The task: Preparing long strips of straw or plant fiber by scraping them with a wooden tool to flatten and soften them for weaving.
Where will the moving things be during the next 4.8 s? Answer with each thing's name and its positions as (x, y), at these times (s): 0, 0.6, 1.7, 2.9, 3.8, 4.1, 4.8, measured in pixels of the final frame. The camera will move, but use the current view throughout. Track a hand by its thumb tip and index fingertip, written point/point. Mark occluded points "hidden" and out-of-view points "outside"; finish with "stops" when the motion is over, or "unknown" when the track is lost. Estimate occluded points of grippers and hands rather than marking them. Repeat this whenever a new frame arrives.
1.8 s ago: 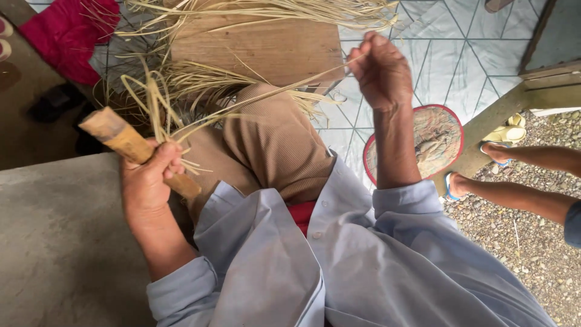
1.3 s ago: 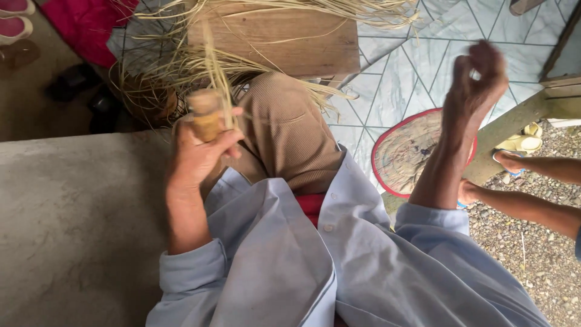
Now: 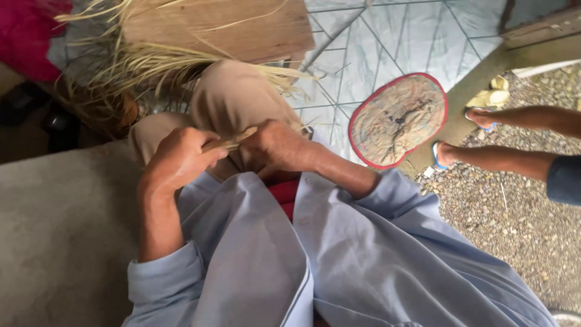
flat bamboo scraper: (221, 145) (196, 137) (138, 124) (215, 74) (195, 93) (122, 91) (285, 106)
small bunch of straw strips: (241, 141) (226, 116) (239, 111) (249, 119) (248, 128) (268, 133) (284, 126)
left hand: (226, 150)/(216, 153) (227, 124)/(220, 116) (163, 110)/(165, 112) (217, 62)/(211, 67) (207, 73)/(196, 80) (116, 61)/(144, 75) (298, 112)/(283, 123)
right hand: (243, 169)/(245, 155) (250, 135)/(248, 143) (268, 127)/(266, 135) (292, 154)/(294, 167) (286, 153)/(281, 162) (318, 159)/(312, 168) (291, 134)/(298, 145)

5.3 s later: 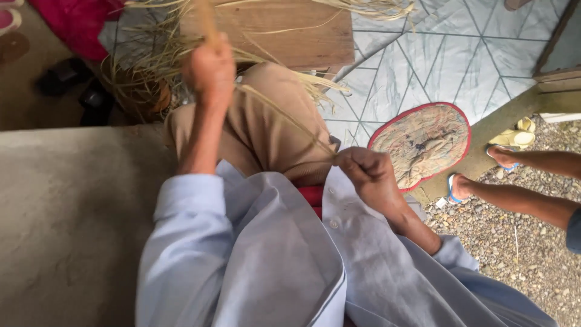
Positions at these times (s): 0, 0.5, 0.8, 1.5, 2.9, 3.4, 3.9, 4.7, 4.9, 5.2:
flat bamboo scraper: (212, 44) (302, 131) (210, 62) (286, 102) (273, 94) (300, 88) (247, 63) (313, 151) (284, 95) (211, 54)
small bunch of straw strips: (289, 118) (316, 142) (276, 115) (288, 131) (251, 95) (294, 120) (284, 120) (318, 147) (307, 119) (283, 120)
left hand: (226, 36)/(221, 54) (312, 111)/(329, 102) (215, 47)/(224, 70) (308, 127)/(291, 127) (293, 105)/(289, 91) (307, 99)/(293, 112) (256, 63)/(245, 81) (324, 131)/(329, 132) (300, 88)/(293, 97) (220, 41)/(219, 56)
right hand: (339, 155)/(332, 164) (323, 131)/(327, 144) (318, 151)/(318, 165) (312, 106)/(306, 102) (305, 125)/(305, 128) (305, 131)/(304, 142) (336, 161)/(335, 173) (330, 140)/(341, 146) (324, 140)/(319, 150) (335, 169)/(333, 178)

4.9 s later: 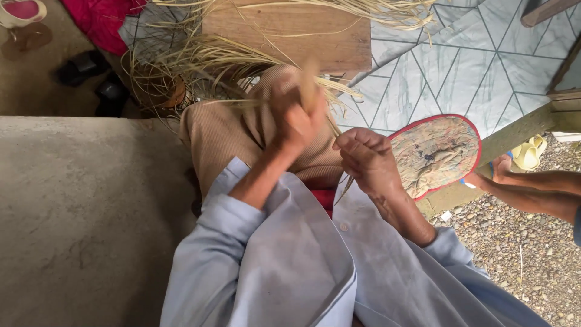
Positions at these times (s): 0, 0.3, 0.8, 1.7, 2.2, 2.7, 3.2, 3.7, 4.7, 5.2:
flat bamboo scraper: (307, 95) (237, 52) (335, 120) (232, 48) (347, 114) (232, 54) (358, 130) (285, 70) (332, 105) (270, 64)
small bunch of straw strips: (327, 120) (303, 119) (325, 142) (304, 125) (332, 144) (304, 127) (343, 143) (323, 128) (323, 127) (310, 125)
left hand: (323, 89)/(315, 98) (247, 40)/(244, 54) (342, 120)/(324, 130) (246, 44)/(238, 65) (348, 119)/(334, 130) (244, 55)/(236, 67) (367, 135)/(348, 144) (294, 69)/(286, 88) (339, 107)/(325, 116) (277, 65)/(268, 81)
right hand: (342, 142)/(337, 151) (352, 171)/(349, 180) (337, 154)/(339, 161) (369, 172)/(366, 179) (344, 155)/(352, 170) (378, 174)/(374, 185) (348, 152)/(351, 164) (381, 168)/(377, 166) (324, 129)/(330, 142) (351, 159)/(356, 174)

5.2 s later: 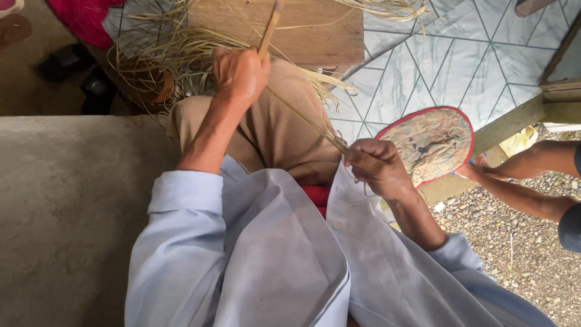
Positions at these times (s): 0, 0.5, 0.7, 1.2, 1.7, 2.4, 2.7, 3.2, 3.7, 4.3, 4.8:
flat bamboo scraper: (261, 55) (293, 77) (330, 144) (316, 107) (205, 31) (288, 65) (223, 44) (353, 121) (269, 75) (309, 82) (319, 102)
small bunch of straw strips: (304, 118) (325, 125) (338, 153) (328, 145) (338, 137) (314, 127) (301, 120) (338, 149) (394, 159) (330, 113) (333, 149)
left hand: (269, 55)/(260, 72) (300, 79)/(292, 90) (353, 138)/(359, 123) (334, 102)/(321, 108) (224, 19)/(220, 42) (294, 64)/(281, 84) (238, 38)/(229, 59) (355, 124)/(342, 133) (282, 75)/(271, 86) (321, 87)/(307, 107) (326, 114)/(310, 113)
right hand: (346, 153)/(351, 168) (349, 146)/(342, 151) (346, 141)/(341, 145) (340, 134)/(334, 142) (358, 159)/(357, 171) (350, 165)/(352, 176) (363, 168)/(364, 176) (347, 156)/(348, 166) (443, 128)/(430, 118) (313, 109)/(319, 131) (311, 128)/(314, 135)

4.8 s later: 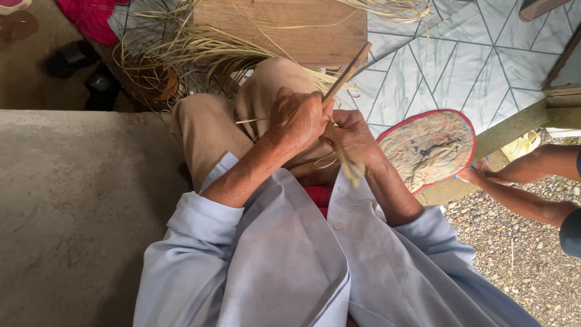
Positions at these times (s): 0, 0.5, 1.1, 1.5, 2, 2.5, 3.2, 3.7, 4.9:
flat bamboo scraper: (325, 100) (269, 56) (264, 71) (289, 118) (294, 122) (284, 118) (224, 77) (235, 61) (312, 145)
small bunch of straw strips: (338, 147) (368, 160) (369, 158) (358, 157) (358, 157) (345, 155) (350, 165) (347, 157) (367, 157)
left hand: (331, 113)/(315, 112) (278, 57)/(266, 79) (292, 80)/(294, 99) (316, 121)/(318, 118) (327, 123)/(325, 118) (315, 118)/(310, 116) (255, 67)/(249, 65) (260, 65)/(269, 76) (335, 134)/(339, 124)
right hand: (316, 126)/(319, 134) (349, 151)/(351, 161) (351, 142)/(350, 148) (337, 142)/(337, 147) (335, 138)/(336, 143) (327, 140)/(329, 146) (336, 153)/(337, 158) (336, 148)/(341, 157) (347, 143)/(347, 149)

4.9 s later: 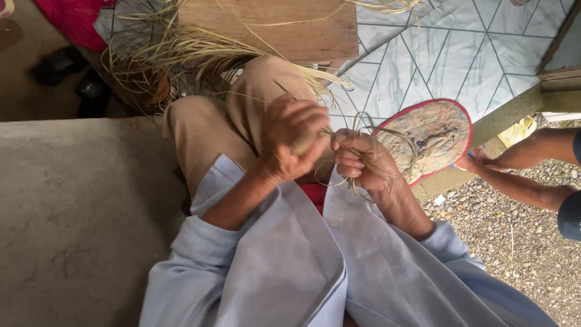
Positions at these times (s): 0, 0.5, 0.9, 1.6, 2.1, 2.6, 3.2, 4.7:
flat bamboo scraper: (302, 144) (231, 62) (296, 97) (248, 69) (304, 89) (311, 98) (227, 52) (178, 37)
small bunch of straw strips: (359, 153) (356, 169) (341, 161) (391, 178) (325, 136) (321, 141) (381, 164) (366, 160)
left hand: (325, 131)/(328, 121) (245, 53)/(234, 51) (308, 102)/(304, 96) (258, 67)/(245, 88) (308, 101)/(300, 113) (316, 105)/(307, 116) (236, 47)/(228, 65) (189, 25)/(194, 53)
right hand: (339, 139)/(339, 146) (337, 153)/(341, 159) (330, 151)/(338, 164) (382, 157)/(375, 161) (303, 126)/(312, 131) (297, 133)/(305, 135) (366, 161)/(371, 171) (357, 161)/(380, 163)

